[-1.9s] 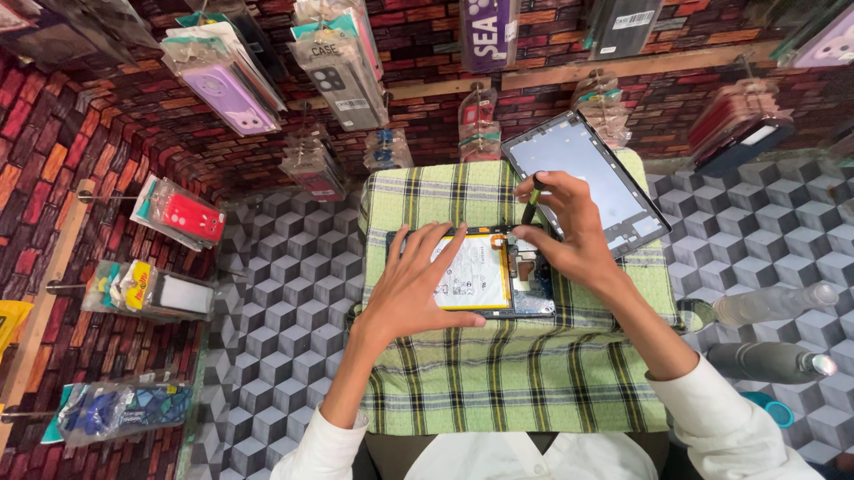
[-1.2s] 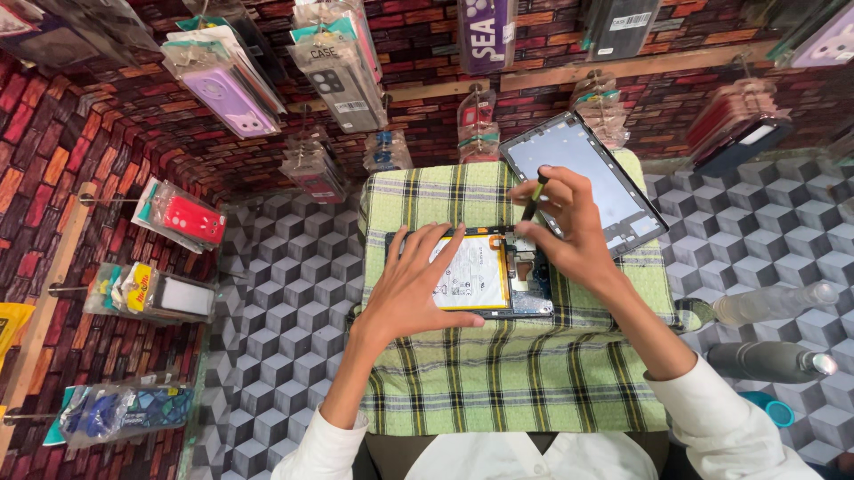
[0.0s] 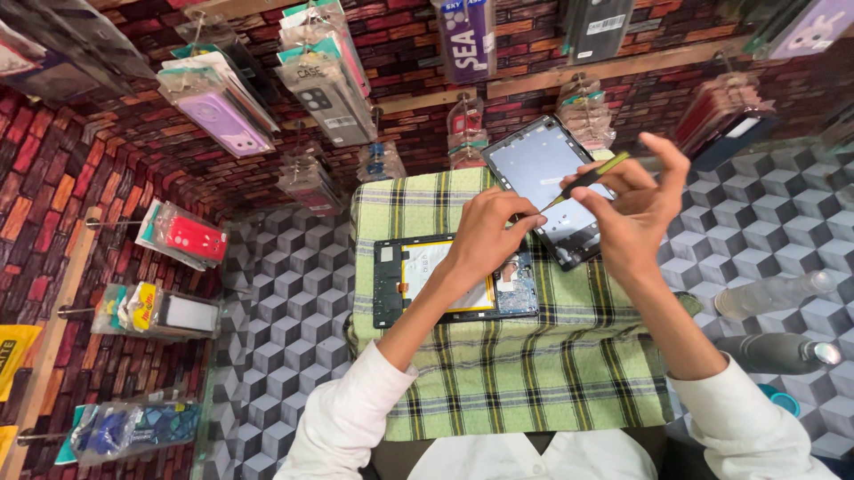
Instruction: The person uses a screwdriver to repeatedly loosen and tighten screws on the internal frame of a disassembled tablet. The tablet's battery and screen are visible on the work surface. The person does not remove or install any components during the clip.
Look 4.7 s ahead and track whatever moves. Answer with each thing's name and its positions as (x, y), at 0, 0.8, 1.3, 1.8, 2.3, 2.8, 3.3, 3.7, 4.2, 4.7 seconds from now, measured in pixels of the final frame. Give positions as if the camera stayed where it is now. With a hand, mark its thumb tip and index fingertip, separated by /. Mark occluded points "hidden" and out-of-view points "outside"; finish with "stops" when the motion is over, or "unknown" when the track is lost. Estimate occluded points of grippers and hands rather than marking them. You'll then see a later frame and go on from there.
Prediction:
black and yellow-green screwdriver: (588, 177) (615, 194) (565, 204) (562, 209) (550, 217) (541, 221) (537, 219) (527, 225) stops
left hand: (542, 221)/(538, 217) (505, 245)/(492, 211) (469, 329)/(446, 230) (467, 329)/(445, 229) (465, 339)/(445, 232) stops
right hand: (574, 193)/(641, 145) (594, 214)/(652, 161) (551, 223)/(590, 176) (547, 228)/(584, 182) (539, 239)/(567, 190) (533, 241)/(557, 193) (530, 239)/(550, 192) (522, 245)/(529, 197) (519, 246)/(524, 201) (520, 247)/(529, 205)

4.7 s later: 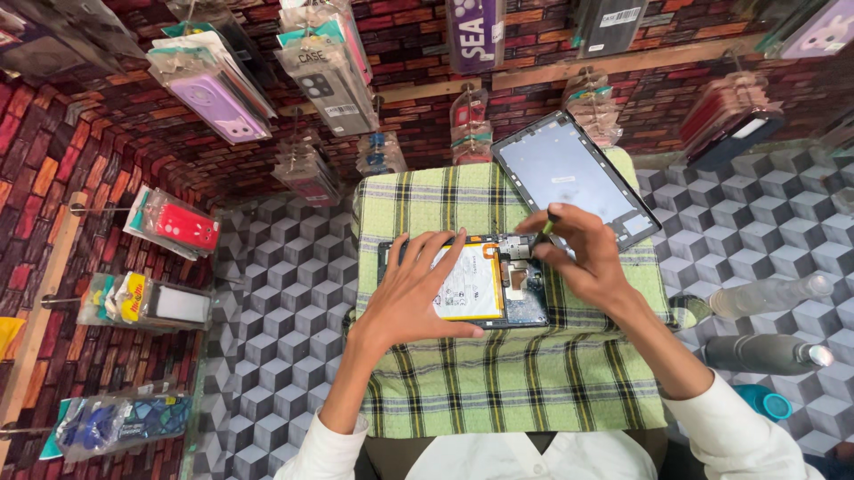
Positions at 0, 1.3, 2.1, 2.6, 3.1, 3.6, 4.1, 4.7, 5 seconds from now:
black and yellow-green screwdriver: (544, 232) (551, 226) (551, 232) (552, 225) (550, 225) (554, 226) (556, 226) (556, 226) (574, 218)
right hand: (538, 252)/(553, 210) (536, 243)/(560, 199) (536, 251)/(559, 209) (541, 244)/(565, 197) (541, 249)/(561, 198) (545, 246)/(567, 201) (547, 247)/(569, 200) (545, 247)/(570, 200) (557, 233)/(595, 191)

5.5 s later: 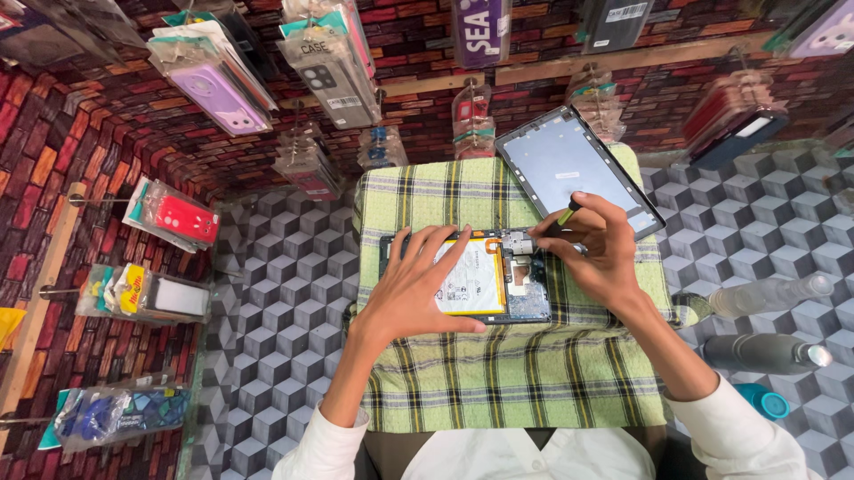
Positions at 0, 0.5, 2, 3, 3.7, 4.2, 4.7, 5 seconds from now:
right hand: (547, 242)/(574, 196) (535, 247)/(548, 197) (539, 260)/(550, 201) (546, 243)/(547, 199) (548, 236)/(559, 189) (553, 238)/(571, 200) (542, 238)/(567, 192) (557, 233)/(581, 184)

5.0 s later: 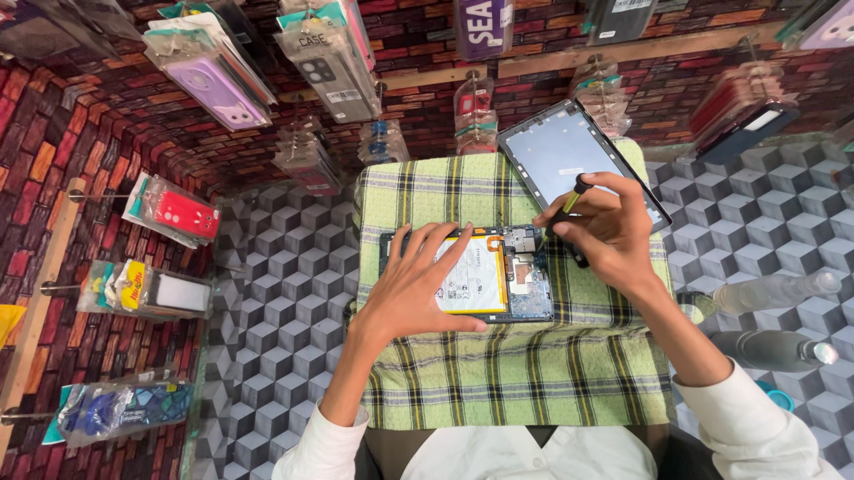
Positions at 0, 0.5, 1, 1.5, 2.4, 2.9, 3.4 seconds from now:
black and yellow-green screwdriver: (566, 208) (598, 193) (558, 257) (583, 241) (589, 253) (600, 251) (628, 256)
left hand: (483, 339)/(466, 232) (483, 340)/(466, 232) (481, 339)/(465, 228) (481, 337)/(466, 228) (484, 338)/(467, 229) (485, 340)/(468, 228) (532, 305)/(535, 257)
right hand: (559, 229)/(584, 179) (584, 208)/(633, 166) (549, 267)/(551, 253) (581, 239)/(569, 236) (575, 256)/(576, 243) (583, 249)/(583, 241) (616, 249)/(613, 244)

